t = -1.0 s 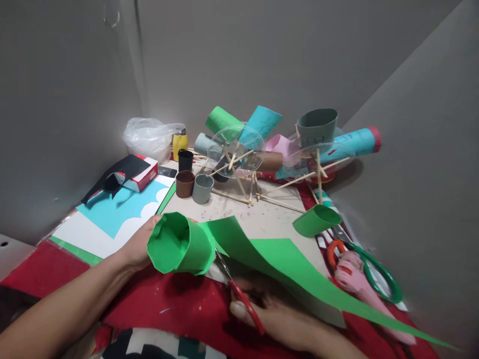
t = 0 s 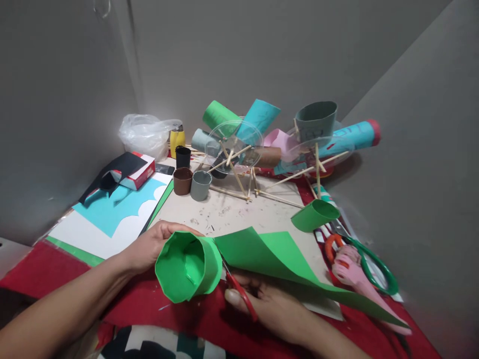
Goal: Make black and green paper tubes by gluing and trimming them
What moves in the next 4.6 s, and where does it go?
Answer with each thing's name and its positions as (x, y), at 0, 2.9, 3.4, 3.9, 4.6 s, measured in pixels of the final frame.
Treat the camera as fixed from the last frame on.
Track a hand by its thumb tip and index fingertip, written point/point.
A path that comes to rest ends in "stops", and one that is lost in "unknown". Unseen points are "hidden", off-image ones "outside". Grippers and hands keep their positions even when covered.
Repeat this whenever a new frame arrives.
green paper tube with a base: (187, 265) (195, 269) (195, 269) (195, 269) (213, 244)
large green paper sheet: (283, 260) (157, 109) (117, 141) (124, 144) (124, 144)
left hand: (197, 247)/(205, 241) (78, 132)/(77, 124) (98, 147)/(105, 150) (132, 209)/(135, 200) (215, 273)/(221, 209)

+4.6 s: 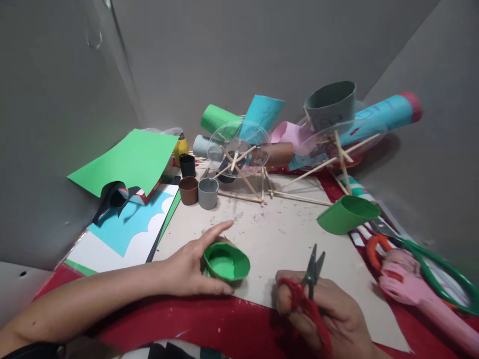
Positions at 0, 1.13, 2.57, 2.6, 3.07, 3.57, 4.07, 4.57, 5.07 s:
green paper tube with a base: (226, 263) (231, 238) (236, 263) (236, 261) (245, 251) (245, 252) (245, 262) (236, 261) (224, 246)
red-handled scissors: (308, 295) (311, 256) (281, 247) (281, 247) (289, 237) (292, 236) (295, 251) (288, 255) (287, 251)
left hand: (232, 298)/(231, 221) (229, 268)/(235, 242) unknown
right hand: (279, 303)/(285, 321) (296, 260)/(288, 286) (267, 254)/(249, 245) (268, 254)/(249, 246) (285, 243)/(258, 237) (292, 246)/(266, 239) (276, 263)/(256, 240) (267, 268)/(253, 245) (267, 258)/(258, 247)

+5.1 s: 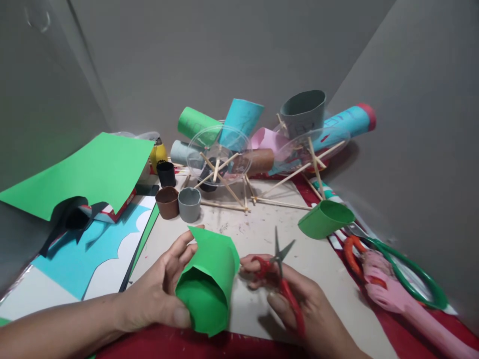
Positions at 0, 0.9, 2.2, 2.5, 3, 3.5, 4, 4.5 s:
green paper tube with a base: (209, 279) (204, 270) (204, 270) (203, 272) (202, 271) (201, 269) (203, 274) (203, 274)
red-handled scissors: (279, 276) (258, 279) (251, 293) stops
left hand: (182, 316)/(195, 228) (177, 295)/(197, 228) (178, 290)/(199, 227) (180, 293)/(202, 229) (182, 290)/(207, 231) (183, 285)/(207, 234) (186, 297)/(212, 241) (186, 294)/(212, 246)
right hand: (259, 288)/(247, 272) (238, 293)/(255, 302) (235, 317)/(261, 320) (237, 311)/(263, 320) (234, 308)/(271, 320) (236, 307)/(275, 319) stops

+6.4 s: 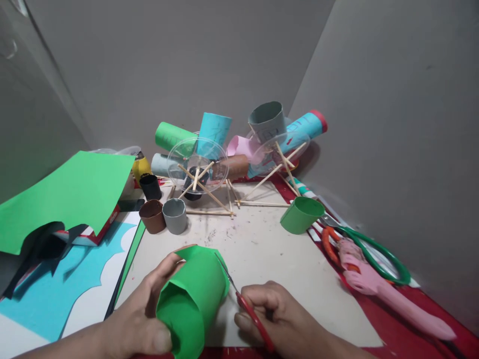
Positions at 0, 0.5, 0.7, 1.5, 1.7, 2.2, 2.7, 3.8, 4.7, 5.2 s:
green paper tube with a base: hidden (193, 301) (193, 301) (189, 300) (189, 299) (189, 300) (191, 301) (189, 297) (189, 295) (187, 285)

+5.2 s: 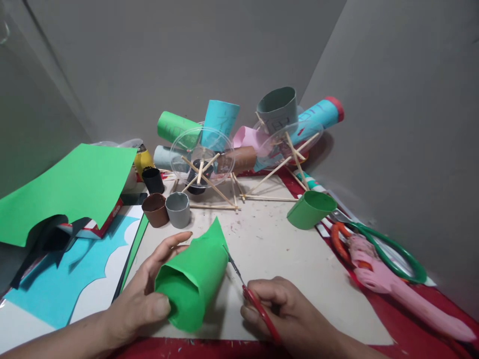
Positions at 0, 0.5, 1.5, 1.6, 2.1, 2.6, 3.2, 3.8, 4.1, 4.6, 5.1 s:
green paper tube with a base: (192, 280) (190, 276) (192, 286) (192, 284) (193, 281) (188, 271) (190, 255) (194, 272) (189, 271) (189, 281) (189, 278)
red-handled scissors: (249, 294) (247, 296) (247, 299) (247, 298) (248, 297) (247, 299) (265, 287) (255, 294) (247, 299) stops
left hand: (162, 302)/(187, 236) (160, 288)/(189, 240) (162, 295)/(195, 244) (160, 292)/(192, 244) (163, 306)/(188, 237) (157, 282)/(184, 234) (161, 254)/(195, 251) (178, 299)/(189, 232) (169, 296)/(186, 233) stops
right hand: (236, 310)/(272, 323) (238, 310)/(270, 321) (238, 315)/(267, 327) (237, 313)/(268, 328) (232, 318)/(269, 324) (242, 317)/(267, 329) (251, 293)/(267, 316) (244, 306)/(273, 327) (231, 324)/(272, 330) stops

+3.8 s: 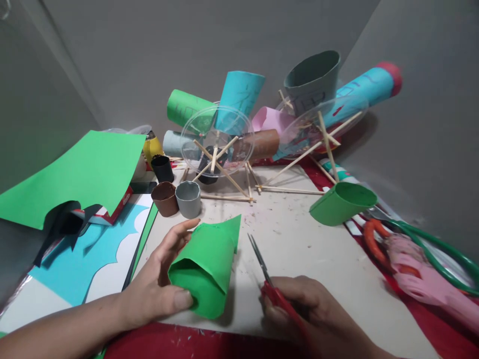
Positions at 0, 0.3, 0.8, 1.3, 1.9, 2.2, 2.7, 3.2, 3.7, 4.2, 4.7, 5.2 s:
green paper tube with a base: (205, 266) (200, 265) (200, 275) (200, 272) (209, 285) (208, 284) (205, 284) (204, 284) (203, 288) (202, 277) (205, 277) (204, 281)
red-handled scissors: (273, 293) (263, 297) stops
left hand: (189, 295)/(200, 223) (179, 292)/(196, 223) (175, 295)/(195, 224) (177, 293)/(198, 225) (181, 311)/(206, 237) (176, 309)/(206, 238) (174, 303)/(205, 238) (172, 301)/(206, 237) (172, 305)/(210, 237) (168, 279)/(198, 229) (178, 311)/(198, 226) (175, 307)/(202, 233)
right hand: (262, 306)/(292, 329) (246, 323)/(291, 332) (246, 316)/(288, 325) (245, 317)/(285, 325) (253, 311)/(286, 321) (256, 311)/(289, 322) (257, 311)/(293, 323) (255, 312)/(296, 325) (257, 314)/(295, 323) (253, 313)/(296, 325) (249, 311)/(293, 323) (253, 314)/(292, 326)

